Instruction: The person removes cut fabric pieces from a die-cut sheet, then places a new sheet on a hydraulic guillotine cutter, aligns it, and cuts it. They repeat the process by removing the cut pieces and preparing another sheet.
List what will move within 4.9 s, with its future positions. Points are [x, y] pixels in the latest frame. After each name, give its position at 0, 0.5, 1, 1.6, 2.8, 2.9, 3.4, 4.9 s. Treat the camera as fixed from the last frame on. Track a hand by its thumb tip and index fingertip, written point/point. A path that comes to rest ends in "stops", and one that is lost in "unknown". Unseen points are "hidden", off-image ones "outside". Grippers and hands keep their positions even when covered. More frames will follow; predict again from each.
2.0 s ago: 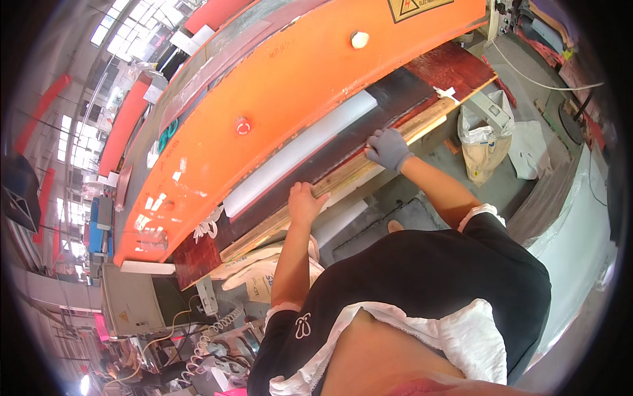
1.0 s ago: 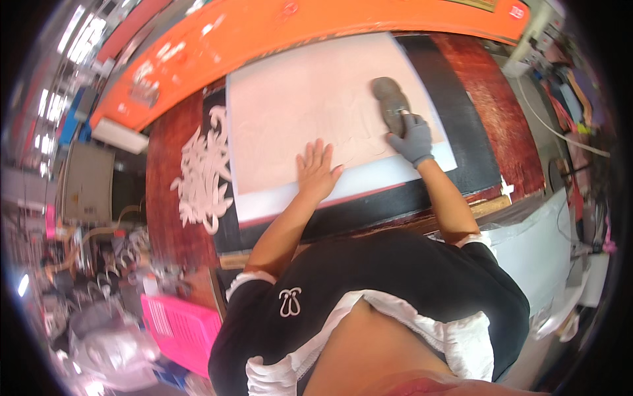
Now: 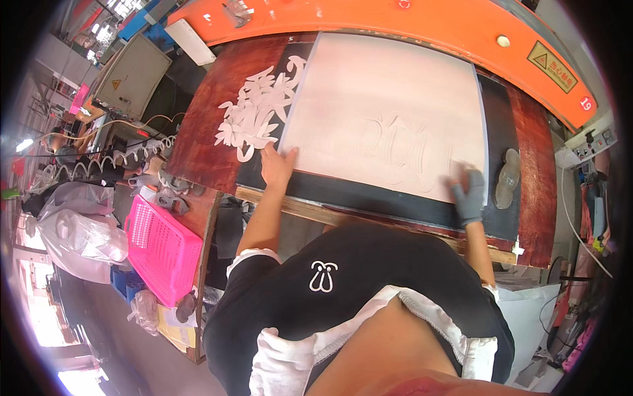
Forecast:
large pale pink fabric sheet: [388, 114] [346, 107] [342, 99] [342, 100] [345, 81] [345, 80] [355, 79] [358, 72]
left hand: [294, 153]/[276, 146] [262, 117]/[256, 111] [270, 113]/[274, 110] [276, 126]/[285, 137] [289, 97]/[283, 86] [287, 97]/[281, 85] [290, 76]/[288, 75] [297, 105]/[291, 99]
right hand: [453, 181]/[465, 168] [291, 151]/[292, 131] [284, 121]/[282, 128] [293, 111]/[291, 123] [322, 96]/[317, 114] [327, 95]/[321, 112] [353, 86]/[345, 104] [377, 75]/[368, 95]

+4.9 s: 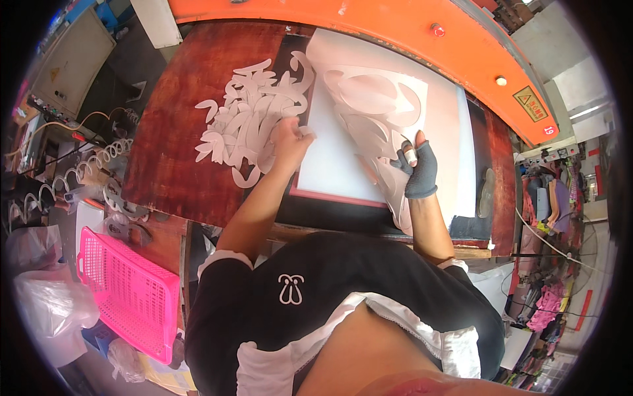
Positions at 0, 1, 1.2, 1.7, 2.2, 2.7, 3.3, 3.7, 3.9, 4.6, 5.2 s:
large pale pink fabric sheet: [396, 114] [392, 114] [392, 113] [388, 111] [388, 111] [382, 119] [385, 125] [383, 127] [388, 120] [396, 115] [395, 115]
pink V-shaped fabric cutout: hidden [325, 131] [343, 135] [343, 142] [356, 149] hidden hidden hidden hidden hidden hidden
left hand: [312, 130]/[301, 118] [339, 144]/[336, 131] [343, 138]/[346, 136] [336, 145]/[342, 140] [355, 133]/[356, 129] [348, 143]/[354, 141] [335, 125]/[343, 119] [333, 130]/[337, 123] [330, 142]/[335, 133] [376, 178]/[384, 148] [377, 170]/[378, 159]
right hand: [423, 131]/[416, 152] [407, 130]/[394, 147] [408, 131]/[397, 146] [406, 129]/[396, 150] [405, 130]/[391, 147] [363, 151]/[355, 174] [336, 177]/[329, 180] [344, 175]/[335, 186] [387, 145]/[378, 160] [431, 122]/[425, 135] [433, 120]/[427, 122]

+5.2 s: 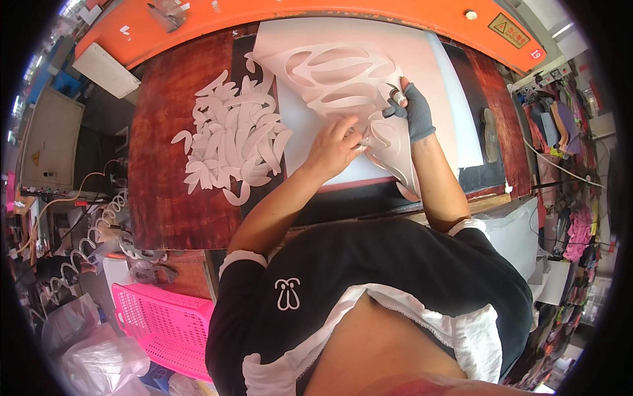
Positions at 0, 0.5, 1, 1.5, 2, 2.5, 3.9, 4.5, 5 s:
large pale pink fabric sheet: [364, 87] [362, 87] [364, 88] [369, 82] [376, 69] [371, 79] [391, 73] stops
left hand: [362, 149]/[359, 139] [341, 145]/[337, 133] [369, 148]/[364, 148] [366, 145]/[356, 145] [268, 137]/[252, 122] [377, 134]/[363, 114] [417, 122]/[397, 101] [381, 116]/[380, 100] [373, 113]/[368, 117]
right hand: [406, 80]/[400, 84] [412, 86]/[404, 85] [373, 98]/[367, 105] [363, 145]/[360, 149] [411, 74]/[401, 75] [392, 75]/[387, 79] [414, 63]/[407, 66] [406, 59]/[401, 60] [417, 65]/[409, 62]

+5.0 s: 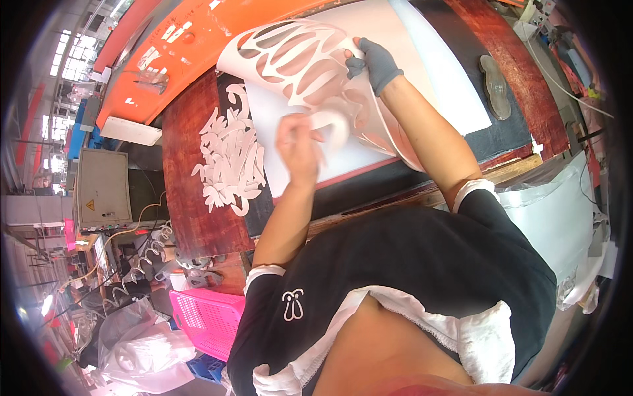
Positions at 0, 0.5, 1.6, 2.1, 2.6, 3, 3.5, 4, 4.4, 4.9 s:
large pale pink fabric sheet: [336, 64] [341, 68] [385, 88] [369, 78] [355, 86] [339, 87] [341, 80] [323, 72] [330, 68] [335, 67]
pink crescent fabric cutout: [332, 123] [328, 158] [267, 154] hidden hidden hidden hidden hidden hidden hidden
left hand: [302, 118]/[303, 122] [331, 128]/[323, 122] [256, 149]/[251, 153] [296, 218]/[284, 215] [286, 176]/[267, 157] [377, 155]/[374, 147] [340, 110]/[347, 112] [334, 116]/[336, 105] [289, 130]/[297, 125] [300, 123]/[281, 114]
right hand: [355, 42]/[349, 43] [365, 46]/[360, 49] [394, 43]/[388, 43] [395, 65]/[389, 66] [375, 72]/[366, 77] [385, 116]/[384, 120] [368, 128]/[367, 137] [374, 81]/[371, 87] [389, 66]/[390, 74] [398, 63]/[391, 67]

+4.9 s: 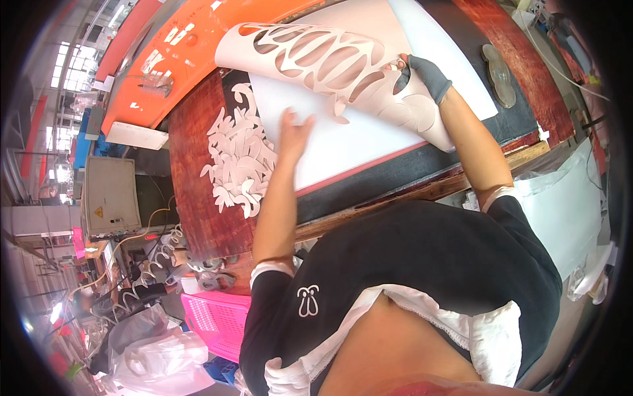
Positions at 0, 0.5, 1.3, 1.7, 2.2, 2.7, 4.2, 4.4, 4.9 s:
large pale pink fabric sheet: [341, 61] [350, 62] [347, 64] [345, 68] [346, 70] [346, 68] [340, 76] [339, 74] [340, 70]
pink V-shaped fabric cutout: [338, 111] [332, 123] hidden hidden hidden hidden hidden hidden hidden
bunch of pink fabric cutouts: hidden hidden hidden hidden hidden [348, 127] [368, 135] [364, 139] [388, 154]
left hand: [309, 119]/[289, 111] [321, 125]/[321, 120] [394, 119]/[385, 90] [375, 116]/[364, 119] [365, 128]/[355, 114] [352, 132]/[351, 126] [375, 130]/[369, 123] [370, 146]/[362, 132] [388, 126]/[396, 129]
right hand: [403, 55]/[397, 60] [407, 64]/[404, 75] [394, 71]/[391, 81] [392, 70]/[388, 80] [390, 71]/[386, 79] [391, 69]/[388, 78] [374, 81]/[369, 91] [376, 78]/[369, 90] [362, 65]/[353, 77]

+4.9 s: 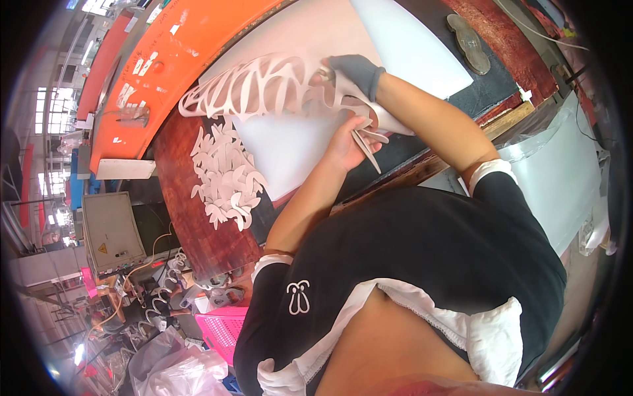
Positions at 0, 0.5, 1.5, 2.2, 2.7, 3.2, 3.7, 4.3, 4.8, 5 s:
sole-shaped metal cutting die: [468, 44] [468, 44] [468, 44] [468, 44] [468, 44] [468, 44] [468, 44] [467, 42] [461, 44] [364, 64]
large pale pink fabric sheet: [302, 69] [302, 60] [302, 41] [308, 60] [341, 101] [342, 110] [345, 116] [346, 105] [337, 105] [333, 109]
bunch of pink fabric cutouts: [366, 144] [352, 125] [333, 117] hidden hidden hidden hidden hidden hidden hidden
left hand: [361, 116]/[370, 117] [356, 107]/[355, 101] [339, 110]/[340, 107] [262, 170]/[250, 156] [251, 158]/[245, 149] [296, 204]/[275, 195] [315, 232]/[308, 221] [300, 166]/[284, 152] [281, 186]/[274, 176] [287, 191]/[280, 179]
right hand: [323, 60]/[316, 73] [322, 37]/[318, 47] outside [408, 48]/[410, 62] [426, 151]/[420, 138] [448, 160]/[443, 151] [457, 172]/[453, 158] [468, 66]/[477, 53] [469, 49]/[465, 44] [393, 86]/[389, 78]

